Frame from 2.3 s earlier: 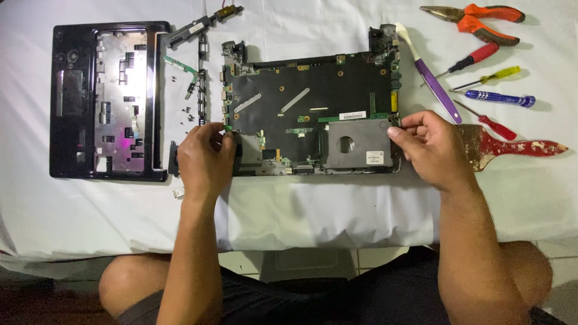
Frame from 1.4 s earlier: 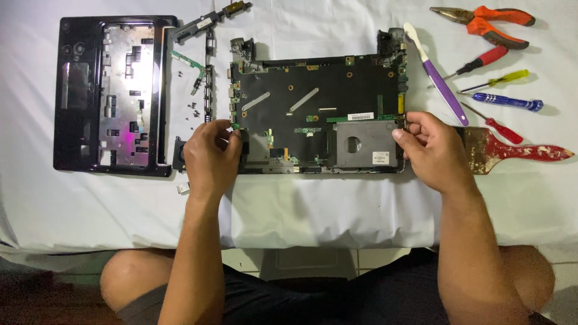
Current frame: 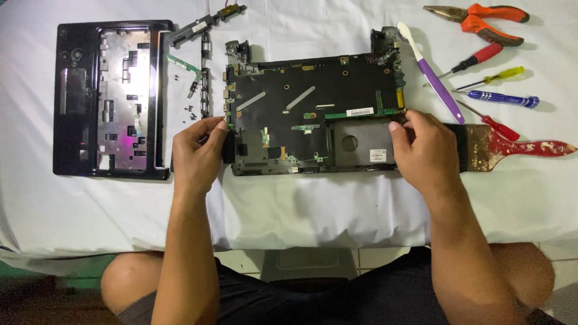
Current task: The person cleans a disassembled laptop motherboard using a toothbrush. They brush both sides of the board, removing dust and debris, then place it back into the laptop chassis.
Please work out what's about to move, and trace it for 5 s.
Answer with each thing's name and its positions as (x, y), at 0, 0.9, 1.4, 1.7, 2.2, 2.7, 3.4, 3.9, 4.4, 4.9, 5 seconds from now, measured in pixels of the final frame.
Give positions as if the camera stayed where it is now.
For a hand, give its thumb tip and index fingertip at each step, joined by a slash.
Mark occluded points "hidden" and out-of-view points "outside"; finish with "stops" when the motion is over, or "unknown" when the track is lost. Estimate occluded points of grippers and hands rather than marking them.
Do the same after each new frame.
black laptop motherboard: (312, 102) (311, 102) (314, 100) (312, 86) (304, 53) (302, 35) (299, 32) (299, 33) (303, 53) (311, 102) (310, 104)
left hand: (225, 123)/(227, 119) (223, 124)/(225, 120) (220, 119)/(226, 120) (199, 101)/(208, 129) (167, 65)/(206, 72) (195, 48)/(199, 60) (200, 45)/(199, 53) (203, 56)/(197, 52) (194, 95)/(195, 73) (213, 129)/(234, 132) (225, 137)/(227, 130)
right hand: (392, 125)/(404, 120) (392, 118)/(407, 97) (403, 107)/(416, 90) (410, 88)/(420, 73) (414, 41)/(416, 37) (413, 21)/(417, 24) (410, 28)/(419, 19) (407, 21)/(420, 21) (407, 44)/(418, 37) (411, 105)/(407, 96) (408, 103)/(404, 98)

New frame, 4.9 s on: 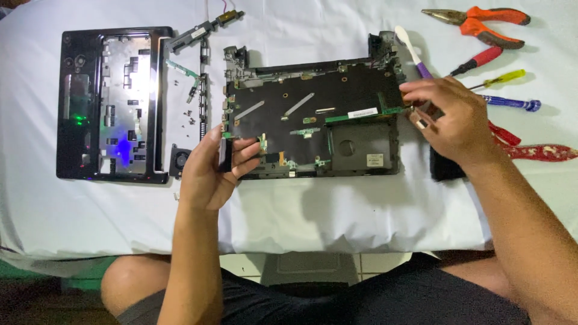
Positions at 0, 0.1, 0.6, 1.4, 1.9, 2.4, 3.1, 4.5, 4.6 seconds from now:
left hand: (215, 133)/(236, 136) (227, 141)/(230, 134) (235, 151)/(231, 131) (234, 150)/(224, 129) (235, 151)/(225, 131) (234, 150)/(225, 131) (234, 151)/(225, 132) (220, 137)/(220, 137) (217, 138)/(222, 131)
right hand: (410, 108)/(406, 99) (407, 106)/(403, 101) (404, 109)/(398, 106) (400, 53)/(388, 44) (400, 57)/(394, 53) (399, 50)/(392, 44) (414, 44)/(400, 40) (427, 92)/(434, 82) (426, 93)/(435, 77)

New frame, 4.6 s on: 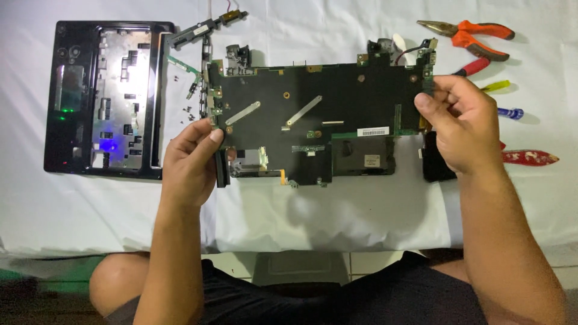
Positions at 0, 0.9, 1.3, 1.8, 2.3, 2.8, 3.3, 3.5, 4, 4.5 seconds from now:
black laptop motherboard: (316, 107) (291, 137) (287, 135) (271, 135) (262, 141) (261, 138) (272, 139) (273, 133) (286, 129) (303, 126)
purple and white toothbrush: hidden (438, 96) (452, 86) (450, 118) (452, 103) (442, 163) (432, 154) (435, 151) (415, 166) (385, 180)
left hand: (218, 133)/(222, 126) (215, 147)/(230, 134) (209, 147)/(224, 137) (182, 143)/(199, 133) (174, 148)/(187, 128) (175, 146)/(189, 126) (184, 146)/(199, 128) (184, 142)/(198, 126) (197, 141)/(211, 122) (212, 139)/(227, 122)
right hand: (420, 98)/(428, 83) (458, 106)/(464, 99) (465, 111)/(466, 101) (474, 131)/(469, 113) (488, 114)/(480, 98) (482, 169)/(465, 150) (468, 160)/(457, 145) (470, 161)/(463, 145) (442, 184)/(438, 166) (401, 201)/(403, 184)

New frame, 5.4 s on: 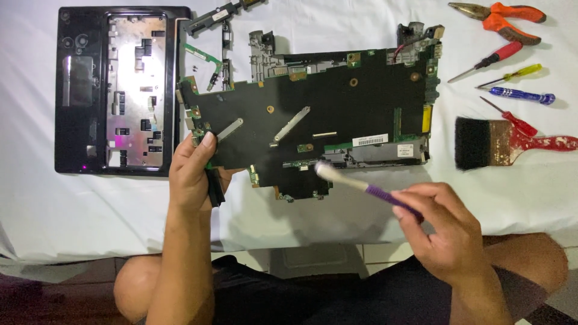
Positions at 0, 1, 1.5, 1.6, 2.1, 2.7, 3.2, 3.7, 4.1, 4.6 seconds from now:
black laptop motherboard: (309, 118) (326, 106) (357, 77) (350, 72) (326, 48) stops
purple and white toothbrush: (375, 190) (398, 176) (427, 155) (402, 150) (375, 83) (375, 87) stops
left hand: (210, 138)/(224, 119) (218, 132)/(234, 109) (230, 113)/(247, 100) (228, 112)/(241, 89) (215, 96)/(226, 69) (214, 94)/(228, 82) (213, 96)/(224, 94) (211, 98)/(218, 72) (213, 97)/(224, 95) (213, 97)/(226, 82)
right hand: (398, 207)/(393, 192) (421, 203)/(417, 190) (383, 133)/(425, 170) (369, 130)/(413, 162) (351, 92)/(396, 110) (349, 92)/(393, 113) stops

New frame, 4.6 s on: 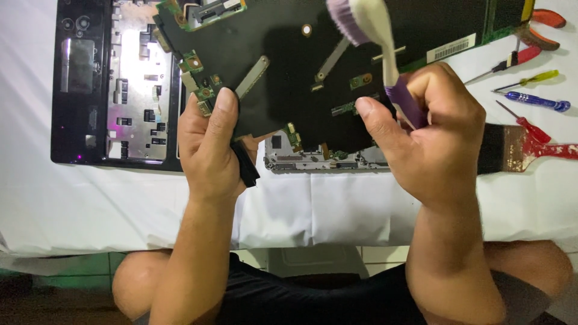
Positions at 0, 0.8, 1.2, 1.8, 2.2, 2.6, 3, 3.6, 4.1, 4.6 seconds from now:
black laptop motherboard: (346, 51) (354, 50) (354, 49) (380, 67) (372, 76) (353, 71) (350, 67) (337, 60) (334, 59) (327, 57)
purple and white toothbrush: (397, 91) (354, 122) (392, 106) (508, 72) (489, 73) (407, 120) (403, 141) (421, 170) (408, 195) (430, 185)
left hand: (224, 93)/(238, 78) (241, 102)/(252, 105) (238, 99)/(247, 112) (265, 113)/(272, 105) (249, 101)/(266, 113) (237, 105)/(265, 107) (230, 103)/(256, 121) (216, 97)/(243, 107) (213, 99)/(243, 108) (202, 101)/(235, 88)
right hand: (366, 97)/(408, 121) (352, 113)/(359, 115) (379, 99)/(395, 98) (427, 94)/(438, 118) (424, 93)/(444, 128) (431, 127)/(427, 128) (428, 144)/(430, 145) (445, 174)/(449, 171) (429, 201)/(436, 194) (457, 186)/(457, 187)

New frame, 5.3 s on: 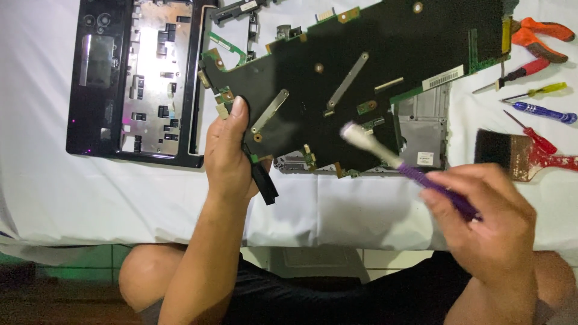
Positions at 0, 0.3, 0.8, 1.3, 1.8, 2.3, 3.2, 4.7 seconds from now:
black laptop motherboard: (359, 78) (366, 87) (375, 99) (377, 105) (380, 112) (379, 107) (363, 111) (363, 109)
purple and white toothbrush: (411, 172) (383, 172) (448, 122) (477, 104) (427, 125) (423, 130) (465, 135) (466, 126)
left hand: (238, 102)/(266, 101) (250, 107)/(272, 121) (259, 112)/(280, 122) (262, 118)/(284, 123) (267, 121)/(258, 151) (273, 129)/(255, 158) (279, 147)/(277, 162) (277, 147)/(260, 172)
right hand: (426, 188)/(435, 173) (406, 197)/(408, 177) (461, 151)/(470, 134) (483, 143)/(497, 125) (445, 157)/(450, 137) (449, 161)/(451, 143) (500, 176)/(500, 147) (497, 166)/(496, 137)

